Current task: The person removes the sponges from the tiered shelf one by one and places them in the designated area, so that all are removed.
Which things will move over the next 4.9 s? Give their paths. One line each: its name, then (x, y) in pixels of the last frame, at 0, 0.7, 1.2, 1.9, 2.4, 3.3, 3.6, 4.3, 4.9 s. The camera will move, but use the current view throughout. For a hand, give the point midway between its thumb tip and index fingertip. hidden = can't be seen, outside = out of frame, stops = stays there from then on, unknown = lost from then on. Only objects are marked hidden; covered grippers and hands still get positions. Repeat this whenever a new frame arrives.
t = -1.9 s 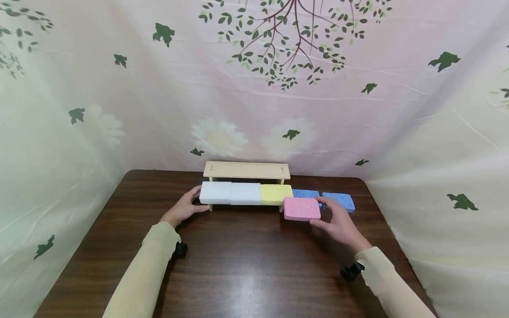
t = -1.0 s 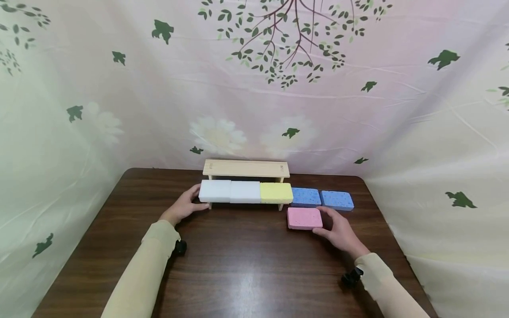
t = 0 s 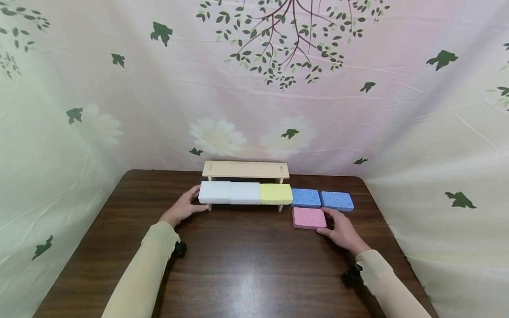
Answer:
right hand: (324, 220) (325, 220) (324, 220) (315, 203) (296, 196) (290, 195) (290, 194) (290, 194) (295, 195)

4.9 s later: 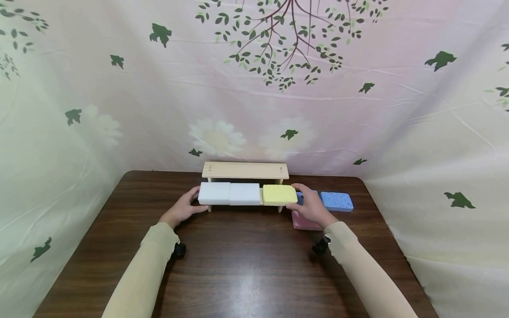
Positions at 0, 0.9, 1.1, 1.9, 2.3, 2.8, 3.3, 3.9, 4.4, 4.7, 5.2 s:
yellow sponge: (280, 194) (292, 197) (296, 199) (312, 206) (317, 209) (324, 212) (334, 215) (343, 216) (346, 220) stops
right hand: (294, 196) (306, 199) (310, 201) (327, 207) (331, 210) (340, 213) (351, 216) (359, 218) (362, 222) stops

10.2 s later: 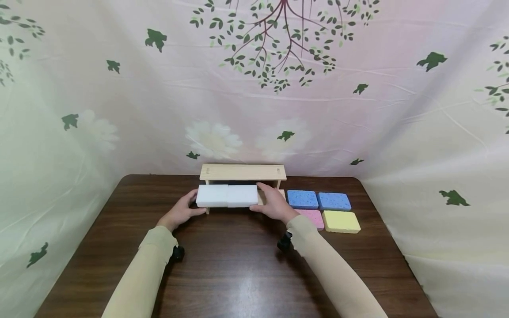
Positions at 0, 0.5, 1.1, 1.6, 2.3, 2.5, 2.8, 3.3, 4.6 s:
white sponge: (243, 195) (243, 196) (247, 197) (252, 200) (260, 206) (262, 208) (264, 212) (270, 216) (285, 231)
right hand: (256, 195) (257, 196) (261, 197) (266, 201) (274, 208) (276, 209) (279, 213) (285, 218) (300, 233)

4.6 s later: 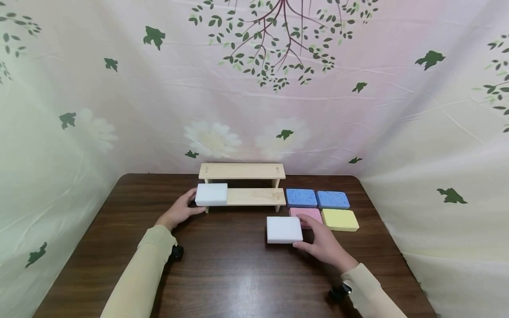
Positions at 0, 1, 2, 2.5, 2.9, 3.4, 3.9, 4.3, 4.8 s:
white sponge: (284, 230) (302, 239) (311, 242) stops
right hand: (299, 231) (317, 241) (326, 243) (327, 243) (328, 243) (326, 236) (307, 226) (290, 221) (269, 214)

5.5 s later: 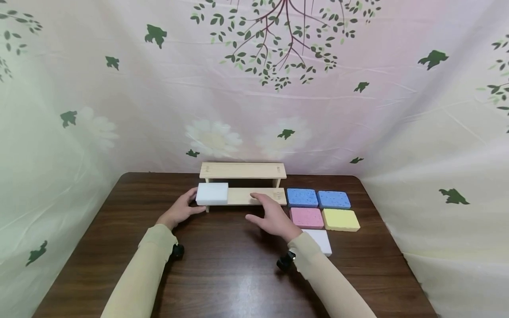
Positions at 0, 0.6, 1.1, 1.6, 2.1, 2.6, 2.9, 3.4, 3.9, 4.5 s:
white sponge: (212, 193) (212, 193) (212, 193) (212, 193) (212, 193) (212, 194) (212, 194) (215, 195) (220, 195) (230, 202)
right hand: (252, 206) (242, 198) (234, 196) (229, 194) (228, 193) (226, 194) (225, 194) (229, 195) (233, 196) (245, 201)

